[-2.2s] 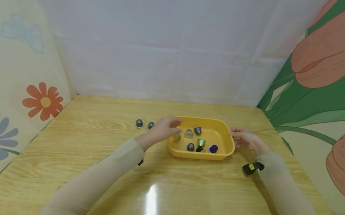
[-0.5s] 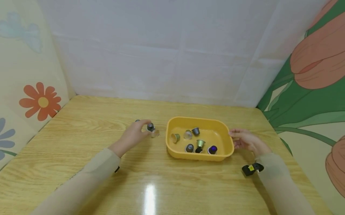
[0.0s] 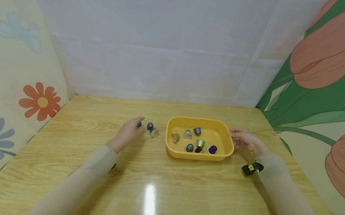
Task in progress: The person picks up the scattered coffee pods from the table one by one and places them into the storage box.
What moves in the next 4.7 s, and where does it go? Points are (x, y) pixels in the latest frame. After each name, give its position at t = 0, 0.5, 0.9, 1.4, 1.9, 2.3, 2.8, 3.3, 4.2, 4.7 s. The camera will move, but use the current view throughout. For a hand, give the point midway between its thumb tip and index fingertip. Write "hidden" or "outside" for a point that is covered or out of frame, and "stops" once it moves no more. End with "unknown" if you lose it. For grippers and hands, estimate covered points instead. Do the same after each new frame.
dark gray coffee pod: (140, 125) (140, 125) (138, 123) (139, 123) (138, 124) (138, 124) (135, 124) (136, 128) (142, 134) (148, 137)
left hand: (139, 124) (135, 121) (135, 121) (136, 122) (135, 123) (134, 123) (133, 123) (133, 127) (139, 133) (145, 136)

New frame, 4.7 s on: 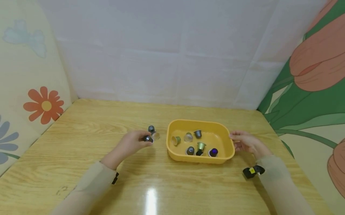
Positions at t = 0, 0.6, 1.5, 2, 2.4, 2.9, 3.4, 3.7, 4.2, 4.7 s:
dark gray coffee pod: (148, 139) (154, 140) (166, 141) (172, 139) (174, 138) (179, 139) (183, 140) (183, 140) (185, 140) (187, 140)
left hand: (146, 139) (152, 139) (165, 141) (170, 139) (172, 138) (177, 140) (181, 143) (182, 143) (185, 142) (185, 142)

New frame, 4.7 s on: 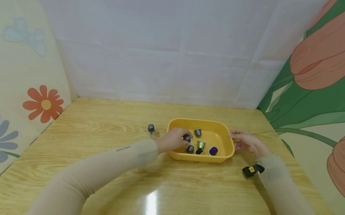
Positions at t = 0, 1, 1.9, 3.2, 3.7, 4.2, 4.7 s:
dark gray coffee pod: (187, 139) (191, 135) (201, 132) (206, 141) stops
left hand: (185, 141) (190, 136) (200, 133) (206, 129) (198, 123) (180, 122) (166, 119)

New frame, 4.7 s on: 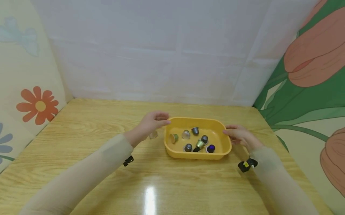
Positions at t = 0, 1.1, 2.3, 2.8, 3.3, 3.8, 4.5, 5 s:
dark coffee pod with silver foil lid: (153, 135) (153, 135) (153, 135) (153, 133) (152, 133) (153, 130) (156, 128) (163, 129)
left hand: (164, 118) (148, 125) (149, 130) (150, 130) (148, 130) (150, 128) (153, 126) (160, 128)

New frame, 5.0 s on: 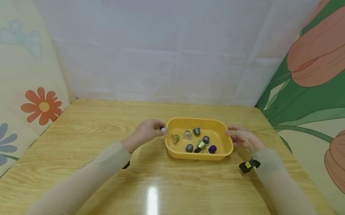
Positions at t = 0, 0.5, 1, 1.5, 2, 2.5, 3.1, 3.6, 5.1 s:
dark coffee pod with silver foil lid: (163, 130) (171, 133) (174, 135) (177, 136) (175, 148) stops
left hand: (161, 128) (167, 131) (170, 133) (173, 134) (174, 136) (167, 132) (152, 127) (147, 125) (146, 123)

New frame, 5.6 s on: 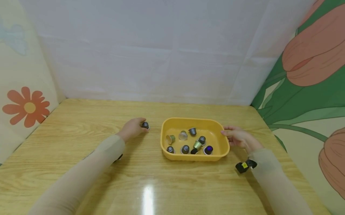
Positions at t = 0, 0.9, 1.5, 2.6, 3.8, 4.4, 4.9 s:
dark gray coffee pod: (145, 125) (145, 126) (150, 121) (164, 118) (185, 119) (192, 121) (197, 122)
left hand: (141, 124) (141, 126) (146, 122) (161, 118) (182, 121) (189, 121) (193, 122)

